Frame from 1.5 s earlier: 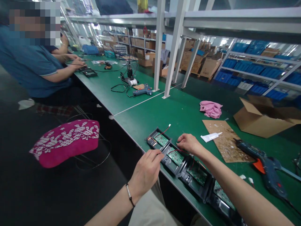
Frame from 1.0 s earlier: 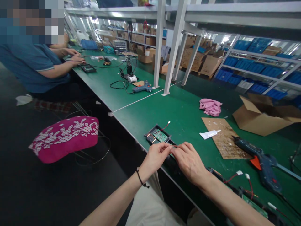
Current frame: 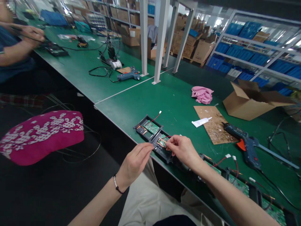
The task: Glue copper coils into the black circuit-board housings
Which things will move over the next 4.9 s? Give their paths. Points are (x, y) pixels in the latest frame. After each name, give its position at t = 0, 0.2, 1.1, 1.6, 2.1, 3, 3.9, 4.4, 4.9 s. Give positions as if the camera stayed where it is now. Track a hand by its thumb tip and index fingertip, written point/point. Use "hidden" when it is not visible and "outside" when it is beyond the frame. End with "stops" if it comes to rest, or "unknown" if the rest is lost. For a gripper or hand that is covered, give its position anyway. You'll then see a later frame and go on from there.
rectangular copper wire coil: (163, 143) (160, 144) (157, 146) (159, 145) (158, 147) (158, 146) (156, 145) stops
rectangular copper wire coil: hidden hidden hidden hidden hidden hidden (190, 147) (193, 146) (191, 157)
left hand: (150, 153)/(155, 147) (148, 158)/(154, 153) (147, 157)/(153, 153) (150, 157)/(156, 153) (149, 156)/(156, 152) (151, 154)/(156, 153) (176, 148)/(182, 145) (191, 143)/(191, 142) (185, 155)/(189, 155)
right hand: (166, 144)/(167, 148) (165, 144)/(165, 148) (160, 146)/(162, 152) (162, 146)/(163, 149) (165, 161)/(158, 151) (167, 164)/(158, 151) (191, 148)/(197, 153) (195, 149)/(193, 151) (195, 154)/(190, 166)

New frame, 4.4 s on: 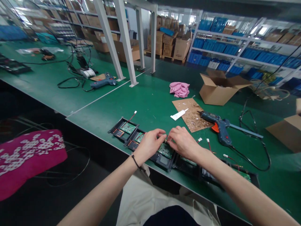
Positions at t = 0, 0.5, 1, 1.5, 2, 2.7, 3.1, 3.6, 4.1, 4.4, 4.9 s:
rectangular copper wire coil: (167, 138) (163, 149) (161, 153) (158, 155) (156, 156) (158, 158) (157, 158) (156, 156) stops
rectangular copper wire coil: (183, 145) (183, 145) (183, 145) (183, 145) (183, 145) (183, 145) (183, 145) (185, 144) (186, 143) (182, 141) (189, 152)
left hand: (165, 136)/(166, 135) (157, 148)/(161, 147) (149, 175)/(156, 165) (149, 179)/(157, 168) (149, 178)/(155, 168) (147, 172)/(154, 166) (149, 170)/(154, 166) (148, 172)/(156, 166) (177, 171)/(181, 165) (180, 160)/(182, 156) (183, 155)/(185, 153)
right hand: (169, 141)/(168, 144) (167, 146)/(166, 158) (166, 153)/(164, 155) (164, 155)/(162, 158) (160, 157)/(160, 159) (167, 165)/(160, 161) (169, 170)/(159, 160) (185, 145)/(181, 139) (183, 141)/(187, 143) (183, 139)/(184, 139) (195, 150)/(196, 154)

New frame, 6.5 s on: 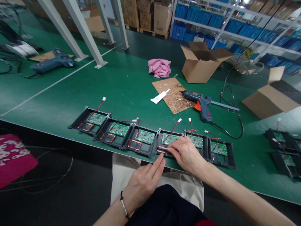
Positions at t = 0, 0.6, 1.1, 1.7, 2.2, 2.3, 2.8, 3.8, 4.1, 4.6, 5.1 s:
rectangular copper wire coil: (192, 131) (192, 131) (192, 131) (192, 131) (193, 128) (197, 126) (202, 150) (190, 148) (190, 146) (190, 148) (187, 150)
left hand: (157, 172)/(164, 163) (161, 164)/(161, 161) (160, 165)/(163, 157) (159, 166)/(161, 161) (175, 168)/(179, 161) (181, 165)/(185, 155) (194, 156)/(199, 149) (180, 172)/(189, 162) stops
right hand: (169, 148)/(168, 152) (171, 149)/(169, 150) (176, 161)/(168, 151) (182, 155)/(175, 144) (195, 125)/(195, 124) (199, 126)/(198, 124) (208, 153)/(205, 151) (197, 149)/(195, 151) (197, 148)/(195, 151) (197, 149)/(196, 151) (193, 148)/(193, 152)

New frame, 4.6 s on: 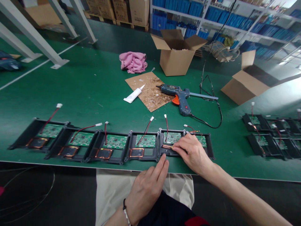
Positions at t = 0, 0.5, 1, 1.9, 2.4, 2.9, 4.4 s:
rectangular copper wire coil: (195, 132) (195, 132) (195, 132) (195, 132) hidden hidden (195, 147)
left hand: (158, 176)/(168, 163) (158, 175)/(166, 164) (165, 167)/(166, 162) (160, 170)/(166, 164) (161, 171)/(166, 167) (167, 170)/(175, 164) (181, 180)/(193, 166)
right hand: (173, 148)/(173, 150) (171, 147)/(172, 151) (172, 148)/(173, 151) (179, 160)/(171, 150) (198, 131)/(194, 127) unknown

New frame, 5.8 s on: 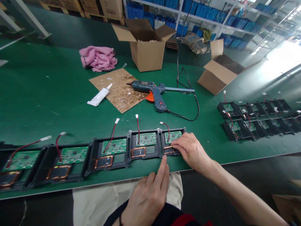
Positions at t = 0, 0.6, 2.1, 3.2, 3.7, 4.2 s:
blue hot glue gun with orange trigger: (155, 90) (155, 90) (155, 90) hidden (153, 85) (147, 75)
left hand: (153, 187)/(167, 167) (161, 169)/(167, 165) (166, 167)/(169, 161) unknown
right hand: (175, 145)/(172, 147) (173, 146)/(173, 147) (183, 156)/(174, 146) unknown

